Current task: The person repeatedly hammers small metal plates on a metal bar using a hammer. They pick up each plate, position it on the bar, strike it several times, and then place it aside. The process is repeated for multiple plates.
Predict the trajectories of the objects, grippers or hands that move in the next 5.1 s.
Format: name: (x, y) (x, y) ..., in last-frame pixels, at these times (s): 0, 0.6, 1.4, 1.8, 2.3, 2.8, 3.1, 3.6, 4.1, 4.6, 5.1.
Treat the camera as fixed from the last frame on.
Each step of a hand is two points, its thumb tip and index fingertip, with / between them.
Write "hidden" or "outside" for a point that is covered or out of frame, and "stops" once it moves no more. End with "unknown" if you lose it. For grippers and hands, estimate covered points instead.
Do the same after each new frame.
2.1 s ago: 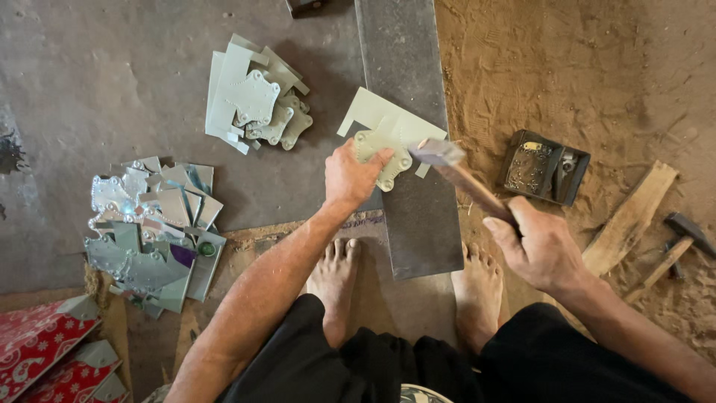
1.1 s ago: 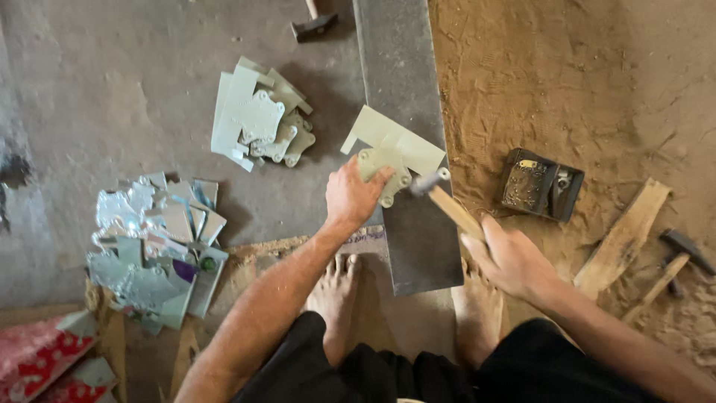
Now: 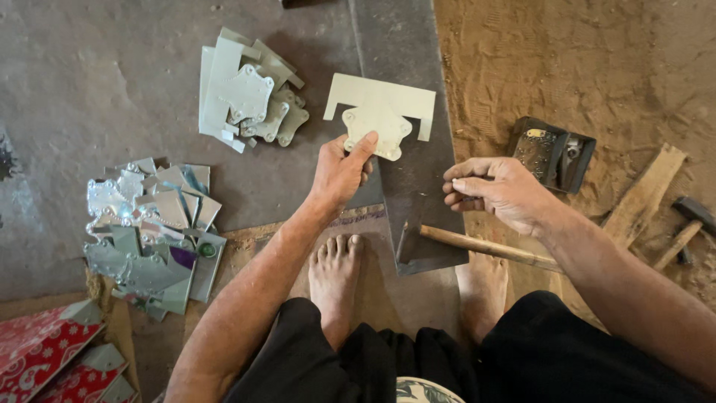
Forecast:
wooden-handled hammer: (464, 243) (464, 243) (467, 220) (463, 187) (462, 195) (461, 197) (457, 227) (460, 240) stops
pale green notched metal plate: (379, 113) (386, 111) (393, 117) (394, 118) (396, 118) (396, 118) (272, 82) (252, 93) stops
pale green notched metal plate: (143, 271) (143, 271) (143, 271) (143, 271) (143, 271) (143, 271) (143, 271) (143, 271) (143, 271) (89, 270) (116, 166)
left hand: (373, 135)/(375, 153) (389, 138)/(384, 153) (394, 153)/(386, 151) (394, 154)/(387, 151) (396, 154)/(383, 153) (393, 156)/(379, 154) (302, 116)/(305, 133) (210, 261)/(145, 238) (206, 293)/(172, 250) (92, 294)/(59, 289) (129, 193)/(134, 184)
right hand: (459, 181)/(447, 178) (413, 166)/(413, 160) (484, 241)/(498, 239) (482, 216)/(499, 216) (487, 223)/(489, 231) (471, 222)/(486, 218) (480, 246)/(484, 242) (513, 188)/(492, 182) (482, 200)/(477, 204) (473, 178)/(466, 178) (430, 152)/(428, 154)

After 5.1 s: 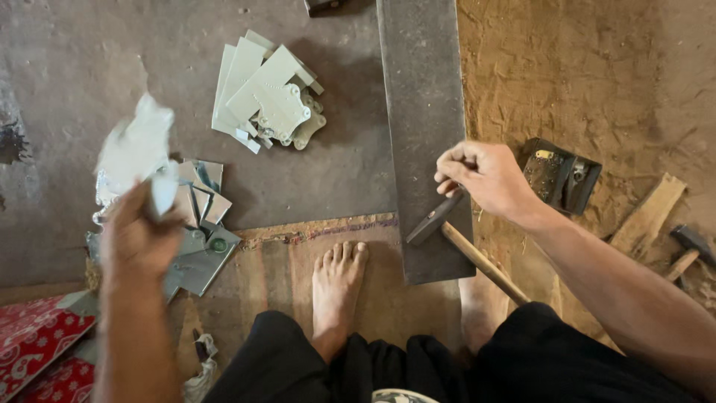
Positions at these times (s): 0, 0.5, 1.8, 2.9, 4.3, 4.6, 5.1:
wooden-handled hammer: (472, 254) (472, 254) (476, 191) (468, 204) (475, 261) (475, 261) (479, 237)
pale green notched metal plate: (136, 157) (364, 116) (395, 140) (398, 141) (374, 132) (391, 139) (395, 141)
left hand: (143, 185)/(148, 176) (353, 129)/(348, 126) (394, 153)/(380, 149) (392, 156)/(375, 149) (387, 162)/(339, 107) (402, 166)/(358, 108) (405, 171)/(363, 111)
right hand: (444, 165)/(441, 167) (431, 161)/(442, 160) (492, 223)/(509, 229) (479, 235)/(495, 238) (418, 170)/(438, 162) (473, 186)/(484, 193) (490, 260)/(513, 259)

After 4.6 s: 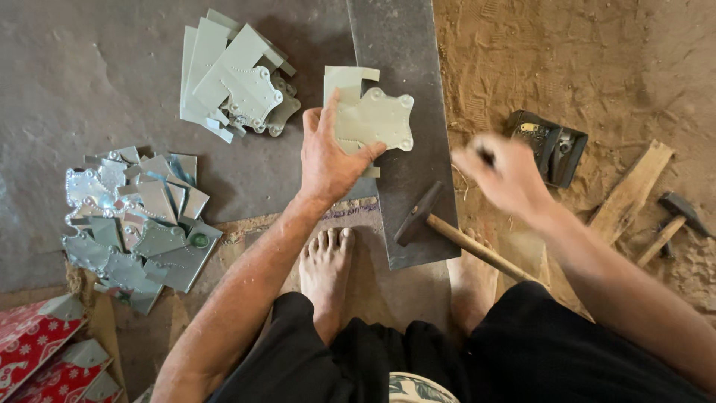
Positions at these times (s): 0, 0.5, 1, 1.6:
wooden-handled hammer: (461, 241) (464, 216) (457, 180) (460, 179)
right hand: (456, 164)/(468, 171) (476, 239)/(500, 236) (473, 207)/(492, 207) (473, 207)/(496, 209)

